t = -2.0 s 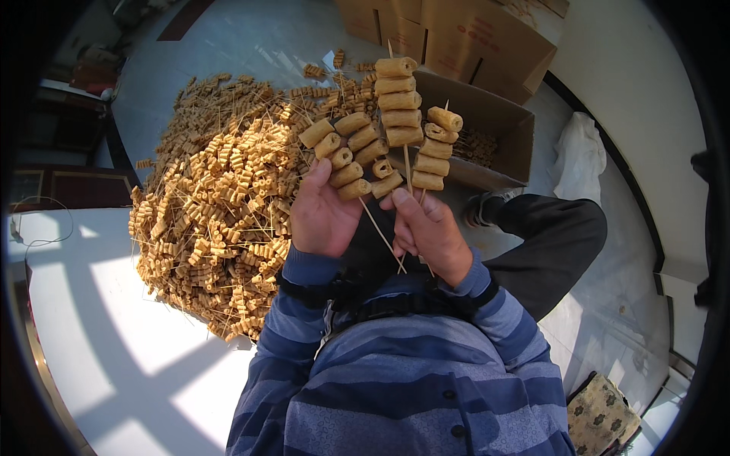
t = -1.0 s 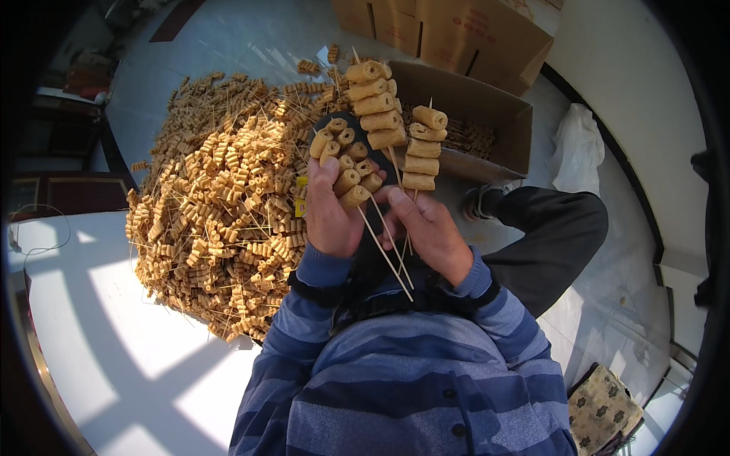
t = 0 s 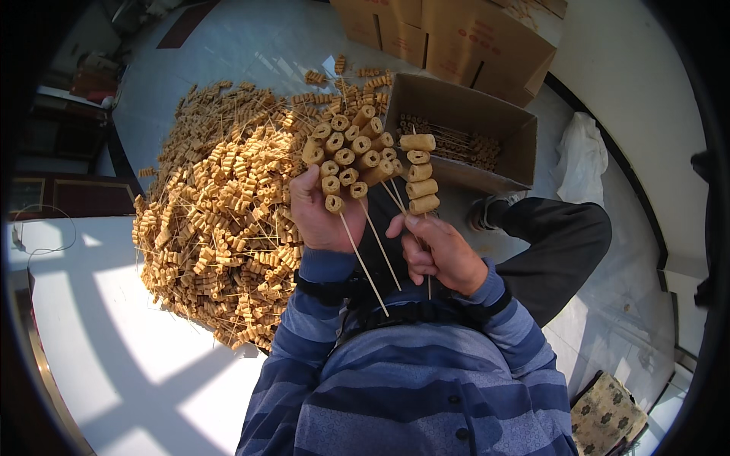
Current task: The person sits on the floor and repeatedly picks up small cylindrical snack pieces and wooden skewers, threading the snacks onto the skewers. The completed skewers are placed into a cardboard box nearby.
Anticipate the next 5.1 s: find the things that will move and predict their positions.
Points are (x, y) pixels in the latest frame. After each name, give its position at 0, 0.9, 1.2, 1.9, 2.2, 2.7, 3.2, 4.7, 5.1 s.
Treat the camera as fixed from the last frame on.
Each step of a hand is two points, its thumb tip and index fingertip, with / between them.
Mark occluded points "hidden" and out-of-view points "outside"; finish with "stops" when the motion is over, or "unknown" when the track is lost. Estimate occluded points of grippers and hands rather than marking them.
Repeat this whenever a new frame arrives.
bunch of snack skewers: (351, 157) (342, 164) (343, 170) (373, 175) (375, 179) (379, 173) (387, 170) (448, 164) (447, 168)
left hand: (309, 168)/(331, 135) (301, 172)/(346, 135) (307, 175)/(348, 135) (336, 177)/(383, 136) (347, 184)/(394, 143) (381, 189)/(399, 138) (368, 182)/(399, 143) (439, 181)/(455, 153) (439, 181)/(450, 152)
right hand: (411, 215)/(392, 234) (402, 220)/(383, 226) (434, 188)/(422, 197) (408, 202)/(415, 212) (408, 217)/(412, 215) (367, 241)/(397, 138) (386, 207)/(403, 144) (478, 200)/(481, 177) (477, 198)/(476, 182)

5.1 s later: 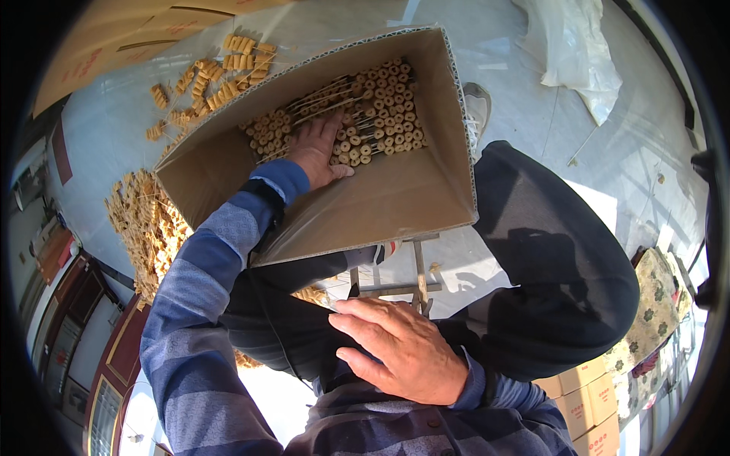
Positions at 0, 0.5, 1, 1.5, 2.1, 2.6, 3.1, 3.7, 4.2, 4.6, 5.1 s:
bunch of snack skewers: hidden hidden hidden hidden hidden hidden hidden hidden (170, 300) (167, 328) (184, 380)
left hand: (345, 166)/(337, 111) (343, 152)/(330, 115) (342, 157)/(334, 112) (283, 242)/(254, 177) (254, 337)/(256, 331) (192, 334)/(195, 338) (178, 304)/(189, 306) (175, 294)/(185, 298) (179, 295)/(185, 296) (175, 324)/(179, 322) (221, 389)/(213, 393)
right hand: (345, 358)/(339, 316) (346, 352)/(335, 321) (342, 346)/(336, 320) (339, 334)/(335, 318) (324, 354)/(317, 340) (316, 351)/(309, 336) (317, 346)/(310, 335) (313, 349)/(308, 340) (314, 347)/(311, 337) (290, 365)/(289, 353) (221, 393)/(228, 386)

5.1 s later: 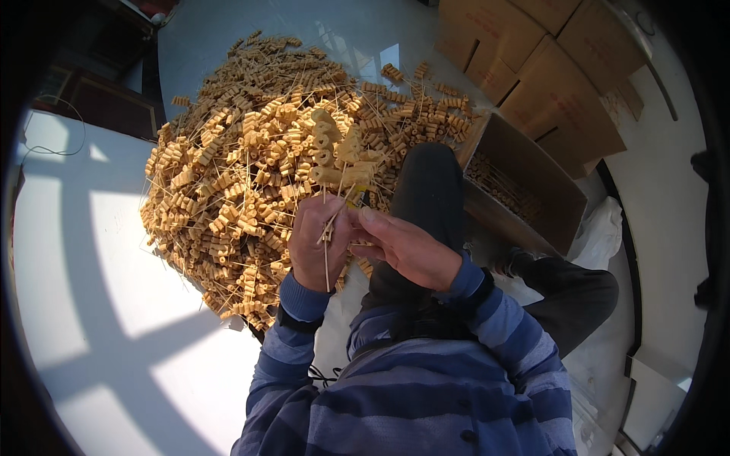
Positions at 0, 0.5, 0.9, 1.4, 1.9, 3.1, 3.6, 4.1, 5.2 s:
bunch of snack skewers: (338, 154) (461, 152) (480, 173) (462, 182) (456, 186) (446, 207) (524, 208) (533, 213) (516, 228)
left hand: (340, 213)/(337, 202) (410, 279)/(439, 252) (261, 187)/(256, 180) (257, 169)/(245, 170) (252, 166)/(248, 166) (349, 203)/(348, 195) (479, 269)/(475, 271) (494, 294)/(487, 287) (490, 206)/(481, 180)
right hand: (370, 212)/(344, 222) (444, 187)/(429, 197) (476, 201)/(464, 214) (457, 213)/(448, 227) (452, 218)/(443, 230) (468, 239)/(463, 235) (513, 241)/(491, 244) (519, 246)/(500, 251) (509, 262)/(492, 275)

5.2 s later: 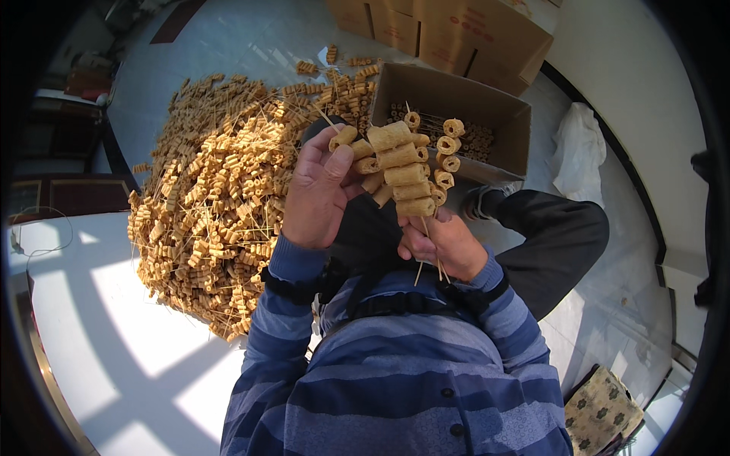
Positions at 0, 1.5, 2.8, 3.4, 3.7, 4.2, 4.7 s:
left hand: (346, 153)/(345, 132) (326, 138)/(339, 127) (388, 172)/(394, 165) (367, 162)/(378, 149) (334, 146)/(342, 137) (372, 171)/(382, 144) (372, 173)/(390, 148)

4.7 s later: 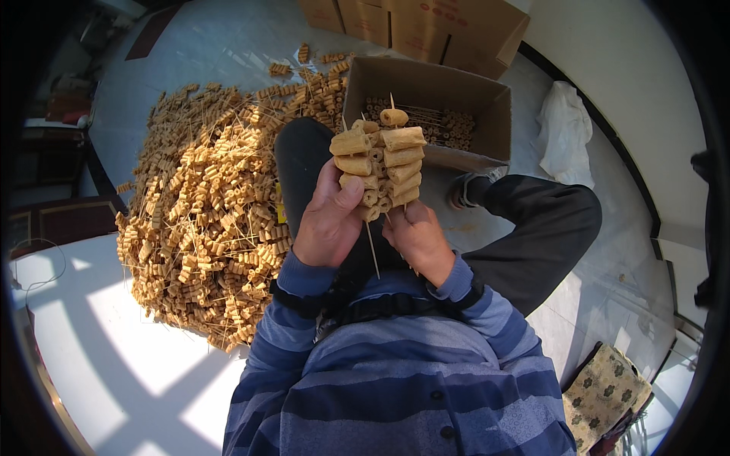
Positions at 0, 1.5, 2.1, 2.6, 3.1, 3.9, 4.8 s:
bunch of snack skewers: (379, 163) (330, 168) (364, 172) (339, 157) (347, 150) (363, 158) (442, 118)
left hand: (341, 176)/(359, 147) (296, 178)/(344, 140) (340, 189)/(375, 145) (314, 173)/(351, 130) (308, 169)/(350, 119) (332, 160)/(372, 134) (423, 134)/(425, 126)
right hand: (386, 199)/(383, 209) (391, 198)/(370, 222) (391, 129)/(378, 131) (406, 133)/(389, 152) (397, 170)/(388, 178) (384, 193)/(383, 192) (412, 166)/(443, 124)

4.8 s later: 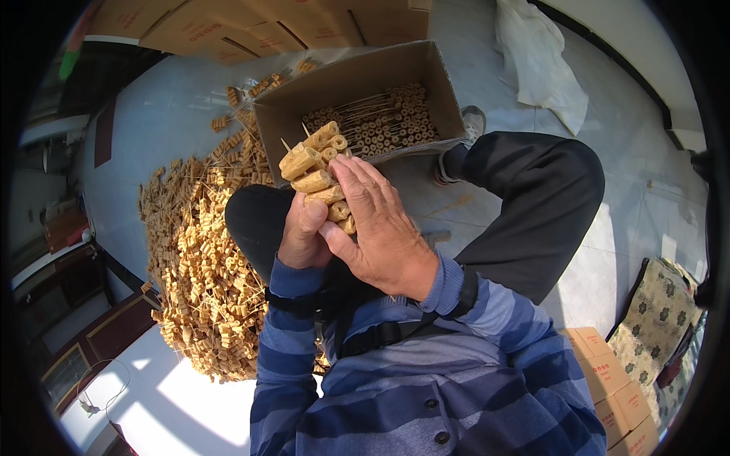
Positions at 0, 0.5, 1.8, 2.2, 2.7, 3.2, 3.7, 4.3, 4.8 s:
bunch of snack skewers: (322, 173) (348, 83) (355, 111) (354, 116) (352, 115) (312, 121) hidden hidden hidden
left hand: (311, 203)/(337, 158) (359, 129)/(319, 66) (365, 132)/(365, 98) (364, 122)/(364, 103) (366, 113)/(360, 111) (230, 165)/(225, 154) (264, 326)/(269, 323) (265, 274)/(251, 282) (266, 279)/(267, 280)
right hand: (327, 229)/(342, 160) (359, 214)/(374, 170) (381, 192)/(379, 168) (383, 194)/(378, 172) (380, 193)/(377, 169) (355, 212)/(341, 191) (326, 255)/(315, 248) (332, 258)/(322, 251) (330, 260)/(320, 254)

